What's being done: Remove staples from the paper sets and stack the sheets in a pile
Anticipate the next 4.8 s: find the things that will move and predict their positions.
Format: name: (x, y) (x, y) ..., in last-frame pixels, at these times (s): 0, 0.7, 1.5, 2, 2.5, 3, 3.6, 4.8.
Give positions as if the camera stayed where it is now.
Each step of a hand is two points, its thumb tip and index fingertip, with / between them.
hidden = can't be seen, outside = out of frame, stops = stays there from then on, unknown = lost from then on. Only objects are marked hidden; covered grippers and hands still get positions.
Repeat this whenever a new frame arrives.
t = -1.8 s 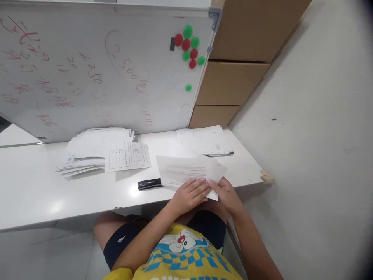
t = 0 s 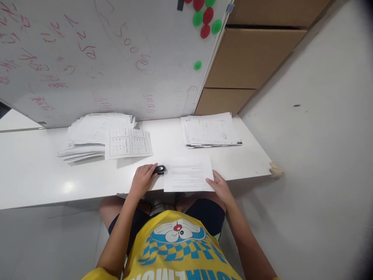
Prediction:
paper set with lines of text: (188, 174) (183, 174) (208, 126) (209, 129) stops
paper printed with four grids: (129, 144) (129, 144) (128, 143) (211, 171) (183, 186) (188, 171) (192, 166) hidden
paper set with faint handwriting: hidden hidden (98, 126) (98, 126) (98, 126) (98, 126) (102, 127) (217, 163)
left hand: (156, 173)/(157, 164) (151, 173)/(160, 165) (118, 152)/(109, 150) (178, 200)/(188, 196) (154, 189)/(154, 192) (137, 164)/(137, 162) (118, 145)/(121, 139) (181, 147)/(181, 147)
right hand: (207, 178)/(205, 170) (201, 174)/(199, 167) (223, 135)/(228, 127) unknown

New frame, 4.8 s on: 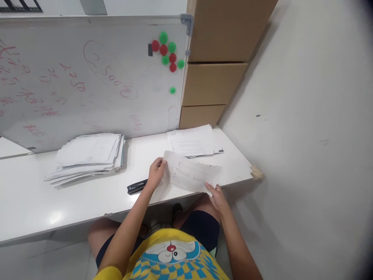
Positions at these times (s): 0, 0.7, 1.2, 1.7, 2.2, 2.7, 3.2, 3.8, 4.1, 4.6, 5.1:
black stapler: (138, 187) (138, 187) (138, 187) (138, 187) (138, 187) (138, 187) (144, 182) (141, 184) stops
paper set with faint handwriting: (192, 173) (186, 175) (180, 174) (185, 180) (187, 170) (194, 181) (179, 179) (173, 187) (170, 188) (176, 185) (192, 142)
left hand: (165, 161)/(167, 161) (162, 163)/(161, 168) (152, 158)/(152, 164) (80, 148)/(71, 144) (169, 177)/(160, 153) (174, 178)/(173, 177) (150, 181)/(150, 175) (149, 184)/(150, 180) stops
right hand: (206, 182)/(204, 179) (202, 182)/(199, 179) (200, 182)/(197, 179) (204, 187)/(202, 182) (202, 182)/(201, 180) (206, 183)/(205, 179) (196, 186)/(195, 184) (190, 188)/(189, 189) (186, 188)/(185, 188) (193, 185)/(192, 183) (203, 147)/(204, 144)

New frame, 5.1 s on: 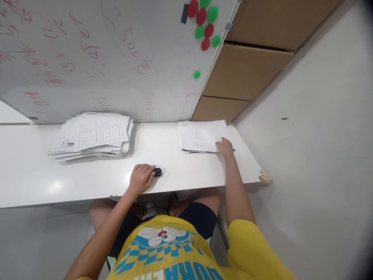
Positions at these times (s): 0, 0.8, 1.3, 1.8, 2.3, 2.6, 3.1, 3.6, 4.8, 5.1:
black stapler: (151, 173) (145, 177) stops
paper printed with four grids: (103, 131) (115, 142) (154, 169) (163, 174) (168, 173) (172, 170) (179, 171) (181, 169) hidden hidden
blank white paper: hidden hidden hidden hidden (140, 164) (147, 158) (144, 159) hidden hidden hidden
left hand: (153, 174)/(156, 168) (127, 148)/(132, 142) (151, 184)/(162, 174) (137, 167)/(133, 155) (146, 161)/(146, 162) (145, 159)/(146, 165) (131, 154)/(128, 159) unknown
right hand: (215, 142)/(216, 139) (188, 177)/(186, 165) (166, 167)/(166, 161) (182, 166)/(184, 164) (184, 166)/(182, 157) (187, 166)/(186, 161) (194, 169)/(193, 163) (199, 166)/(197, 162) (137, 123)/(135, 125) (127, 122)/(129, 114)

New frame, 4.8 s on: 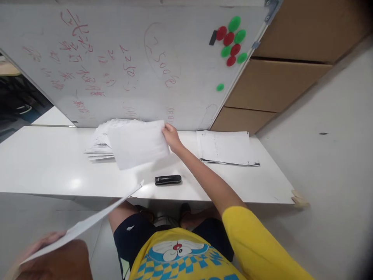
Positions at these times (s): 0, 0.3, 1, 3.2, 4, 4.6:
paper printed with four grids: hidden hidden (213, 185) hidden (225, 145) (225, 145)
blank white paper: hidden hidden (127, 135) (127, 135) (126, 139) (166, 153)
white sheet with faint text: (139, 143) (136, 139) (152, 142) (152, 142) (149, 146) (174, 150)
right hand: (162, 129)/(160, 130) (152, 127)/(154, 120) (232, 185)/(236, 174) unknown

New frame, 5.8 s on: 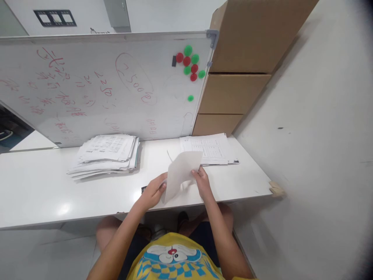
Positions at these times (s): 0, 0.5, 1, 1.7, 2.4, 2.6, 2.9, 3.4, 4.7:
black stapler: (145, 190) (145, 190) (145, 190) (145, 190) (145, 190) (145, 190) (157, 188) (156, 186) (156, 185)
blank white paper: (182, 174) (198, 197) (198, 188) (195, 189) (194, 188) (194, 184) (190, 190) (185, 191) (205, 149)
white sheet with faint text: (178, 180) (193, 178) hidden hidden hidden hidden hidden hidden hidden
left hand: (166, 185)/(173, 173) (220, 248)/(206, 195) (187, 202)/(193, 192) (178, 203)/(170, 183) (172, 191)/(172, 186) (172, 193)/(175, 189) (157, 193)/(158, 184) (160, 188)/(159, 182) (159, 191)/(159, 180)

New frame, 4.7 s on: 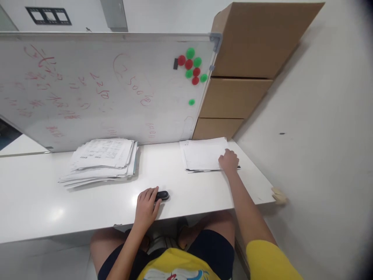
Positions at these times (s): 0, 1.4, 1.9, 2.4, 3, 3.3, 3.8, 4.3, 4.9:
black stapler: (157, 196) (147, 202) (147, 202) (147, 202) (147, 202) (147, 202) (147, 202) (147, 202) (159, 198)
paper set with dense dark print: (104, 153) (103, 153) (107, 154) (101, 156) (129, 173) (179, 199) (206, 198) (203, 204) (201, 203)
left hand: (159, 200)/(159, 188) (121, 161)/(116, 154) (122, 163)/(119, 155) (119, 164)/(119, 157) (144, 191)/(143, 174) (168, 202)/(151, 179) (181, 200)/(180, 200) (179, 207)/(179, 202) (163, 198)/(163, 190)
right hand: (221, 154)/(224, 148) (222, 176)/(223, 172) (190, 178)/(186, 174) (141, 179)/(136, 175) (136, 179)/(136, 168) (192, 194)/(190, 191) (221, 195)/(217, 190) (222, 205)/(219, 202) (220, 208)/(216, 203)

